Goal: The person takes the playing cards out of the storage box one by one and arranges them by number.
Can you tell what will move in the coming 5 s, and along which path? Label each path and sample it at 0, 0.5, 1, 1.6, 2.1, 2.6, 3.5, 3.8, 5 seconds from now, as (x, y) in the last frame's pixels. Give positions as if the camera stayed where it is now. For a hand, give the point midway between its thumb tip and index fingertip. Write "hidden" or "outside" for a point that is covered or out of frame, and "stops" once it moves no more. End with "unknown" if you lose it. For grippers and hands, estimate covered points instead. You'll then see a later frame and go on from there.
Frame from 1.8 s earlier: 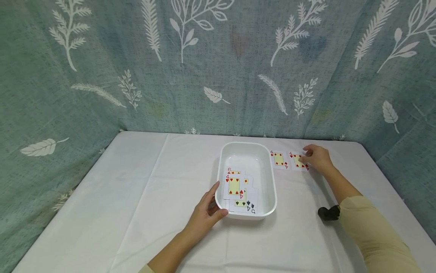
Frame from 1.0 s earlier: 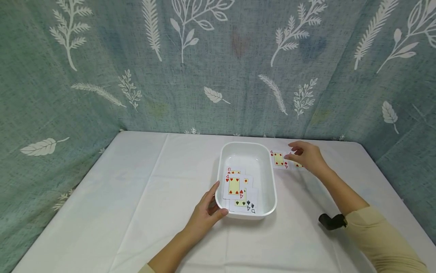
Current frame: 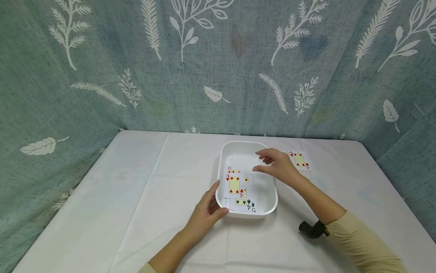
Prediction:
four of hearts playing card: (234, 185) (234, 185) (234, 185) (235, 185) (233, 183) (237, 173) (262, 163) (274, 160) (315, 155)
right hand: (247, 162) (232, 172) (229, 181) (230, 181) (229, 173) (233, 163) (260, 154) (272, 150) (313, 147)

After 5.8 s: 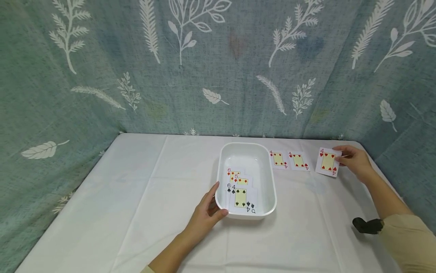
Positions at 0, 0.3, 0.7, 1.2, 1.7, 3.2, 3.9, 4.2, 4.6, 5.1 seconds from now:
four of hearts playing card: (328, 162) (325, 162) (321, 161) stops
right hand: (322, 153) (322, 152) (316, 152) (312, 153) (313, 154) (272, 160) (243, 172) (235, 179) (229, 188) (234, 194)

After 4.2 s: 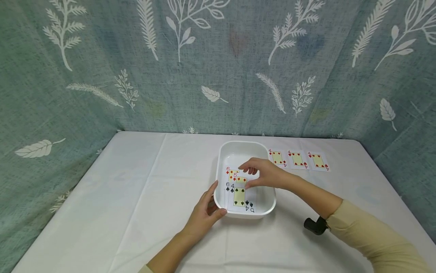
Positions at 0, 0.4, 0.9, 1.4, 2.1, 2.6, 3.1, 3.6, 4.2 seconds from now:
four of spades playing card: (239, 196) (239, 196) (238, 196) (236, 195) (238, 177) (253, 162) (278, 153) (303, 144) (330, 145)
right hand: (234, 178) (228, 187) (233, 193) (232, 184) (237, 166) (253, 153) (279, 144) (305, 137) (333, 139)

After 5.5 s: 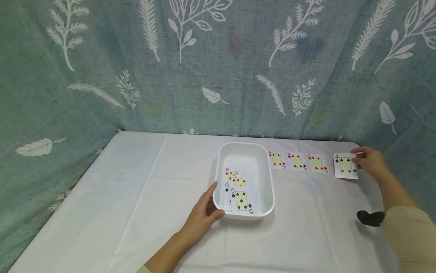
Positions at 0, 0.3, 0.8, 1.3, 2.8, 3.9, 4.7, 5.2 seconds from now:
right hand: (343, 155) (340, 153) (336, 154) (335, 157) (318, 150) (300, 153) (285, 160) (269, 164)

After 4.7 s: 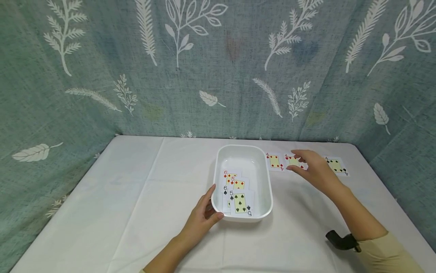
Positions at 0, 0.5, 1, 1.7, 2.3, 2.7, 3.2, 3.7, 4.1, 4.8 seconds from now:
five of spades playing card: (240, 202) (240, 202) (240, 202) (240, 202) (240, 202) (240, 202) (241, 204) (239, 203) (236, 196) (237, 185)
right hand: (282, 161) (266, 165) (249, 172) (235, 187) (233, 196) (236, 200) (236, 199) (235, 195) (232, 184) (236, 173)

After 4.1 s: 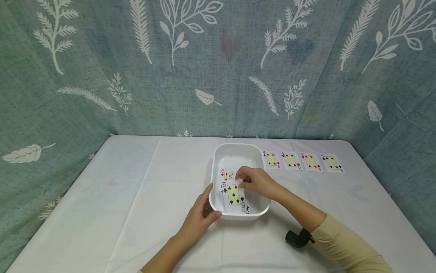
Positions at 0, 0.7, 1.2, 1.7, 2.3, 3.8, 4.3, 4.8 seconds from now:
five of spades playing card: (234, 195) (234, 184) (242, 174) (257, 167) (275, 164) (279, 180) (278, 181) (277, 183)
right hand: (229, 182) (233, 172) (242, 163) (258, 157) (275, 154) (276, 168) (274, 170) (273, 172)

